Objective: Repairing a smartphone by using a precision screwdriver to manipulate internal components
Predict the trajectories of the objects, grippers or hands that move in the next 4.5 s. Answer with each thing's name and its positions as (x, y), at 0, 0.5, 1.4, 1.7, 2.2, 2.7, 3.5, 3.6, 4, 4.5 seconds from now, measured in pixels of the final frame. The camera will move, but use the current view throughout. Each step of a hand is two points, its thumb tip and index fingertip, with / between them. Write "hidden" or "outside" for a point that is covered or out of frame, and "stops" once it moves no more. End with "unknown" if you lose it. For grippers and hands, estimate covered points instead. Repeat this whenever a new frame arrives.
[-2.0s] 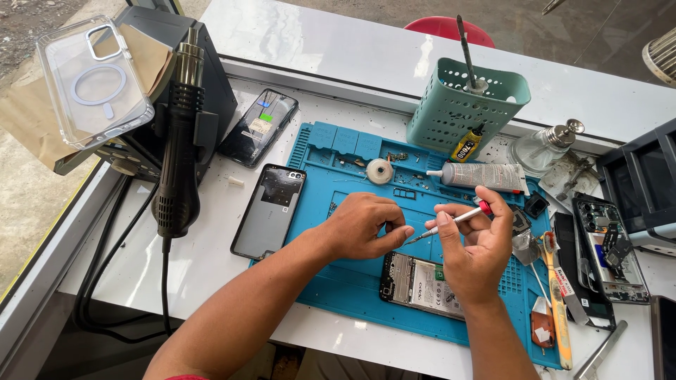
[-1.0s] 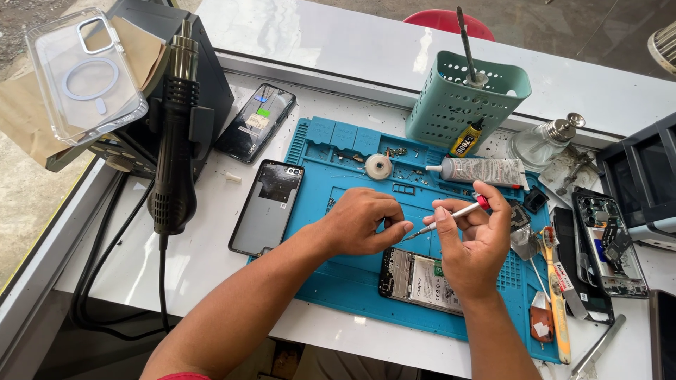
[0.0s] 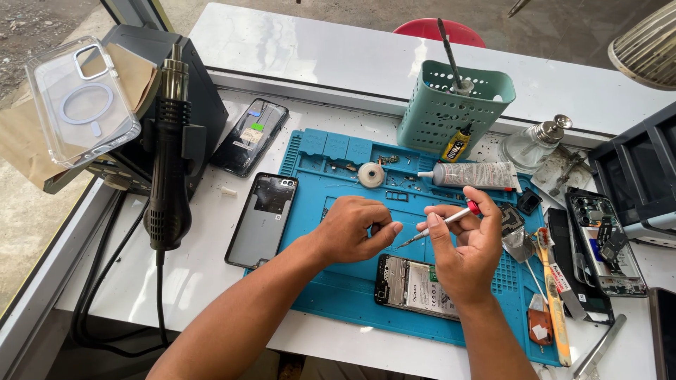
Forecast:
silver precision screwdriver with red cap: (440, 225) (439, 225) (439, 225) (439, 225) (440, 226) (442, 233) (540, 296) (563, 301) (548, 303) (551, 310)
right hand: (432, 220)/(464, 190) (432, 219)/(464, 190) (431, 220)/(464, 190) (432, 221)/(465, 190) (432, 221)/(465, 191) (439, 224)/(471, 199) (541, 289)/(595, 283) (569, 293)/(626, 291) (559, 297)/(613, 292) (567, 307)/(613, 298)

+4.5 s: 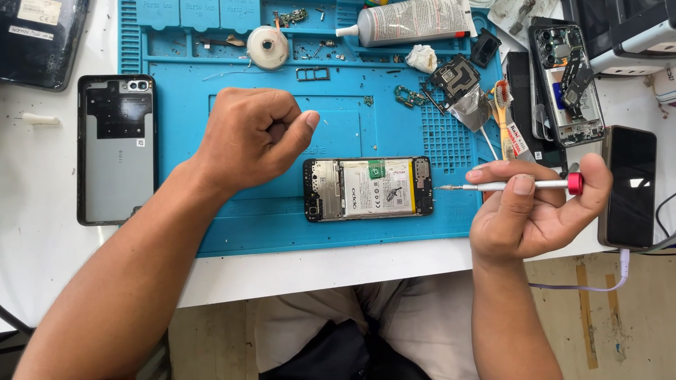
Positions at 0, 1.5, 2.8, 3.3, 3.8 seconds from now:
silver precision screwdriver with red cap: (511, 186) (500, 188) (502, 184) (499, 183) (495, 184)
right hand: (530, 178)/(588, 156) (522, 177)/(559, 158) (523, 173)/(560, 157) (518, 172)/(554, 156) (511, 174)/(548, 158)

